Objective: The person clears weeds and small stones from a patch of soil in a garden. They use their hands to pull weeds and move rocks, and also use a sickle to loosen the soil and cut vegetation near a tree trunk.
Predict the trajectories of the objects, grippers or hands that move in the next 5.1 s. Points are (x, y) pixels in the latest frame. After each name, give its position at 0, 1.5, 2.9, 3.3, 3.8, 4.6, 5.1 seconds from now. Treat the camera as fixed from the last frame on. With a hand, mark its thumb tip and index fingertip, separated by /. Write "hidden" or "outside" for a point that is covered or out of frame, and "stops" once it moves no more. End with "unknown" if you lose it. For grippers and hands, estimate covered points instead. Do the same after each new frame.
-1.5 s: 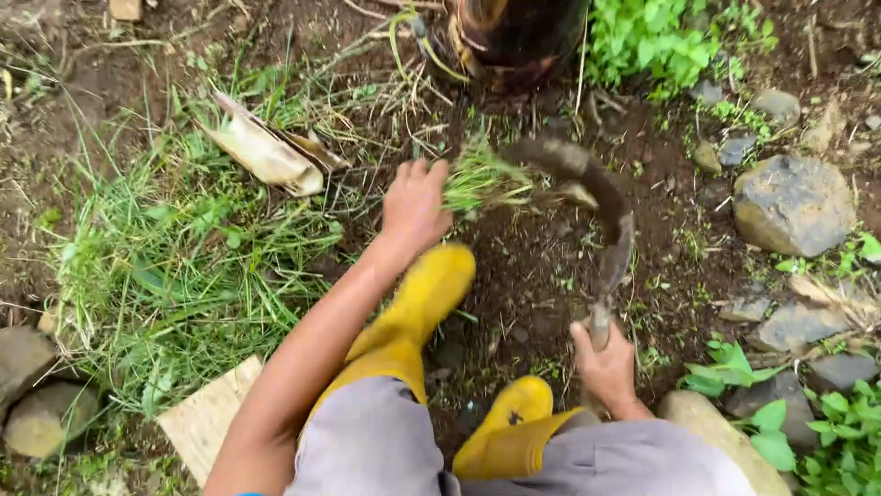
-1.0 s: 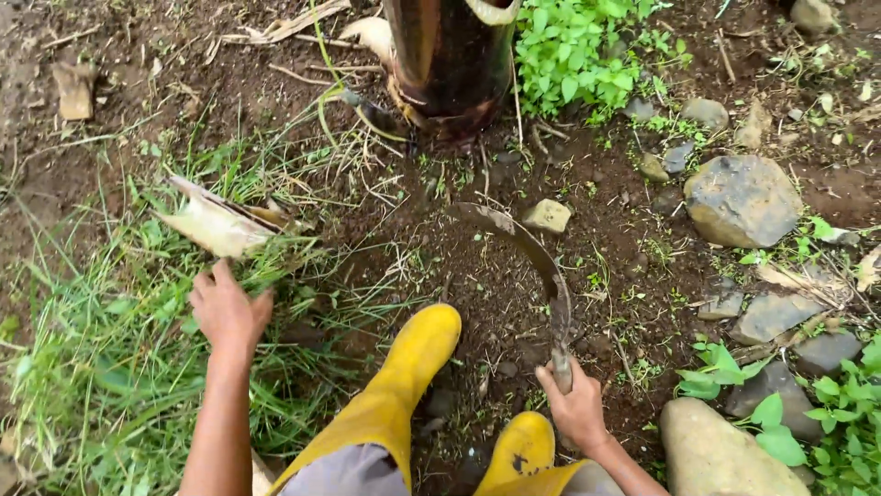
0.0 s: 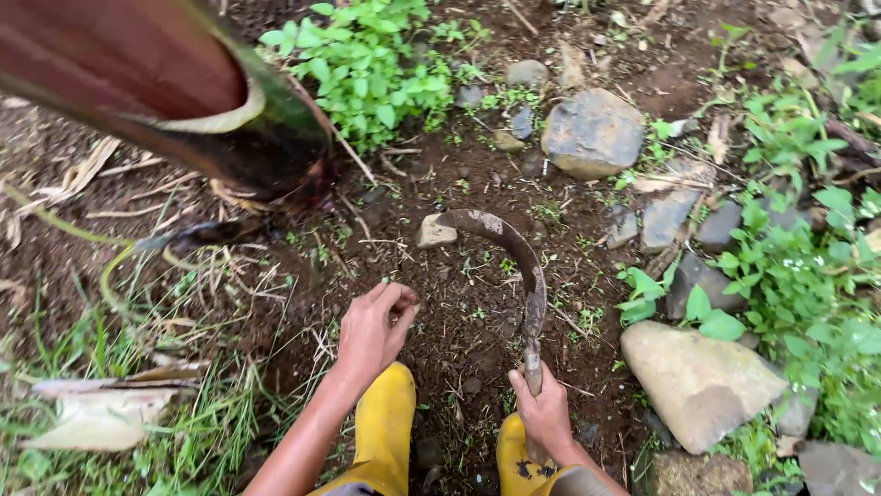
sickle with wooden handle: (534, 300) (531, 261) stops
small squarish beige stone: (436, 231) (552, 356) (629, 459) stops
large beige triangular rock: (699, 382) (699, 382) (726, 385) (701, 407) (698, 401) (721, 422) outside
left hand: (415, 307)/(414, 301) (528, 363)/(546, 327) (499, 349)/(505, 332) (490, 346)/(499, 328) (527, 347)/(530, 336) (664, 362)/(623, 351) (702, 444)/(659, 416)
right hand: (512, 375)/(514, 382) (557, 362)/(574, 345) (776, 365)/(797, 369) (724, 424)/(766, 448) (645, 410)/(720, 439) (666, 430)/(715, 454) outside

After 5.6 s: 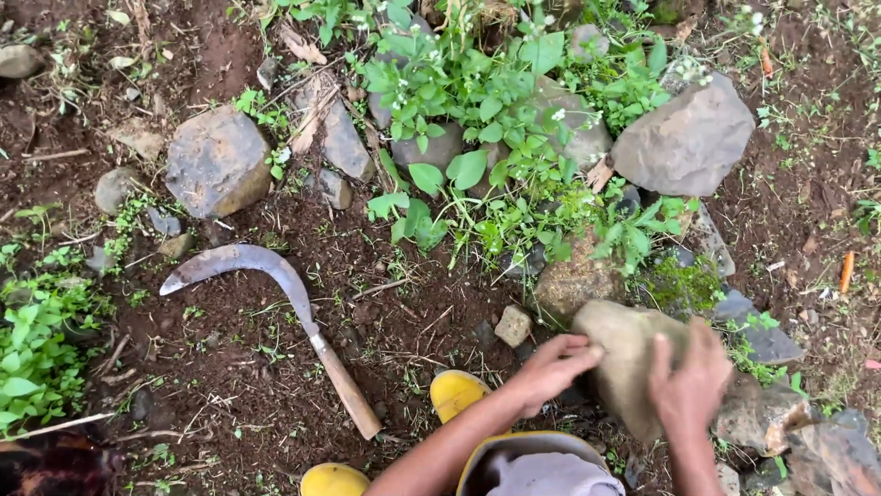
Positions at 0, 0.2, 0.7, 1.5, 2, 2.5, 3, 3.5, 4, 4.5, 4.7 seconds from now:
large beige triangular rock: (633, 361) (632, 366) (588, 372) stops
bunch of leafy green weeds: hidden hidden (509, 223) (509, 223) (503, 214) (438, 331) (482, 231) (486, 224) (464, 256) (493, 241) (502, 245)
left hand: (601, 353)/(594, 343) (589, 359)/(583, 341) (449, 298)/(453, 289) (333, 302)/(312, 293) (336, 303)/(319, 295) stops
right hand: (660, 334)/(694, 318) (630, 331)/(640, 316) (549, 243)/(542, 217) (491, 252)/(523, 213) (510, 240)/(517, 240) (457, 321)/(466, 318) (494, 240)/(497, 210) (489, 235)/(494, 219) (484, 282)/(489, 238) (526, 251)/(532, 247) (523, 257)/(540, 247)

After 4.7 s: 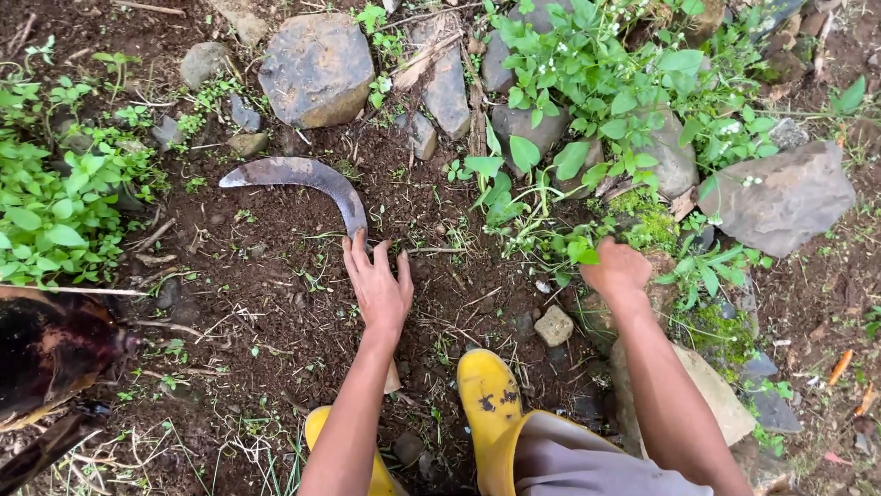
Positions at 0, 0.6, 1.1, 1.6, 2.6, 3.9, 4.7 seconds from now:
bunch of leafy green weeds: (567, 248) (553, 254) (587, 242) (549, 254) (531, 253) (516, 245) (622, 248)
left hand: (402, 255)/(388, 245) (407, 253)/(391, 241) (514, 231)/(520, 200) (510, 241)/(511, 250) (521, 300)/(521, 290) (505, 298)/(501, 281) (487, 269)/(486, 259)
right hand: (589, 266)/(606, 261) (580, 282)/(587, 268) (609, 266)/(627, 258) (534, 263)/(537, 260) (524, 245)/(526, 261) (525, 231)/(525, 237) (562, 252)/(560, 256)

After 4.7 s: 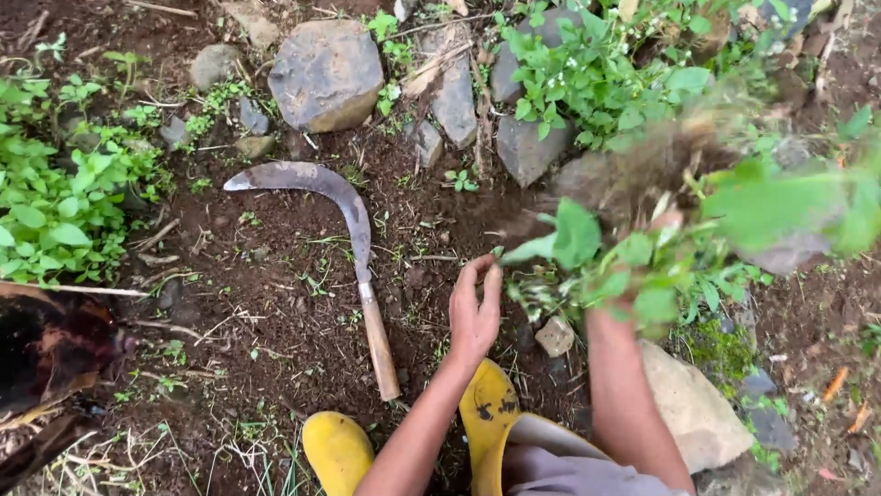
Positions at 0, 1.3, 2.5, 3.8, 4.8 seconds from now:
bunch of leafy green weeds: (626, 255) (506, 252) (506, 254) (529, 233) (507, 248)
left hand: (494, 272)/(492, 261) (503, 269)/(481, 261) (504, 273)/(491, 261) (529, 257)/(519, 236) (505, 269)/(498, 251)
right hand: (566, 257)/(564, 261) (600, 201)/(588, 176) (640, 205)/(643, 215) (593, 141)/(597, 135) (526, 217)/(523, 216)

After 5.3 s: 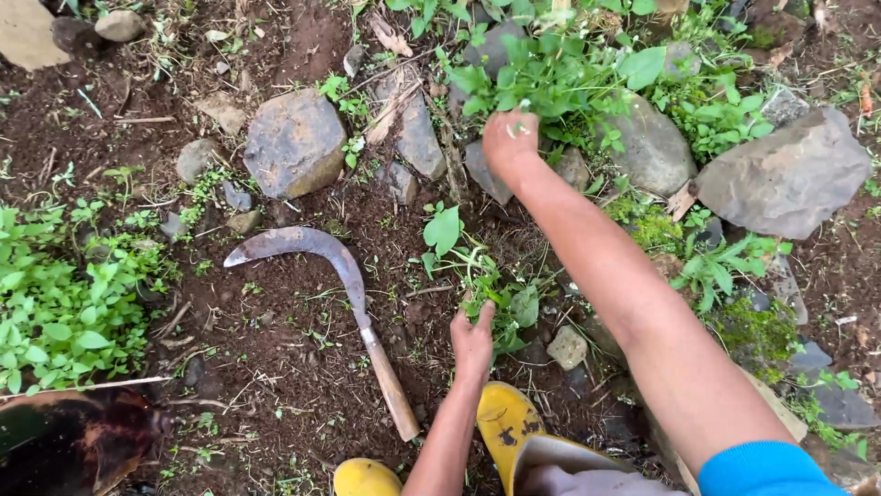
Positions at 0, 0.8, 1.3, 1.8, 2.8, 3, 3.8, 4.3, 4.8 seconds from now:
left hand: (491, 311)/(485, 293) (493, 309)/(482, 294) (498, 301)/(470, 294) (495, 297)/(478, 289) (494, 298)/(478, 291) (495, 297)/(498, 313) (487, 308)/(482, 290) stops
right hand: (500, 140)/(503, 138) (499, 143)/(498, 140) (504, 138)/(518, 139) (525, 119)/(531, 118) (558, 114)/(539, 93) (561, 120)/(569, 109) (528, 202)/(541, 194) (578, 141)/(580, 109) (563, 132)/(581, 150)

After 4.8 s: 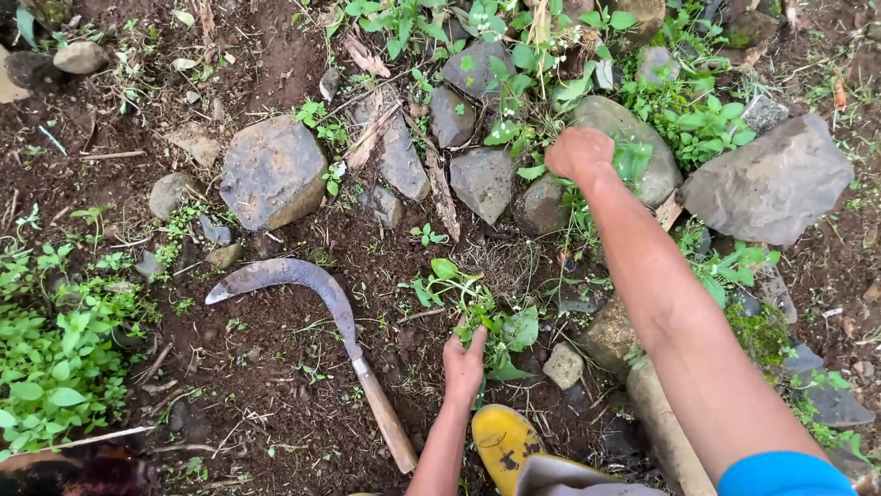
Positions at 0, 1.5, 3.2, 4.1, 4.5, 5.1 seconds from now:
bunch of leafy green weeds: (485, 316) (498, 320) (508, 319) (508, 318) (507, 317) (505, 327)
left hand: (483, 334)/(476, 315) (459, 301)/(435, 321) (477, 308)/(445, 316) (476, 311)/(448, 317) stops
right hand: (550, 149)/(568, 165) (477, 289)/(482, 270) (539, 136)/(544, 139) (521, 183)/(516, 182) (561, 140)/(560, 115) (450, 262)/(449, 239)

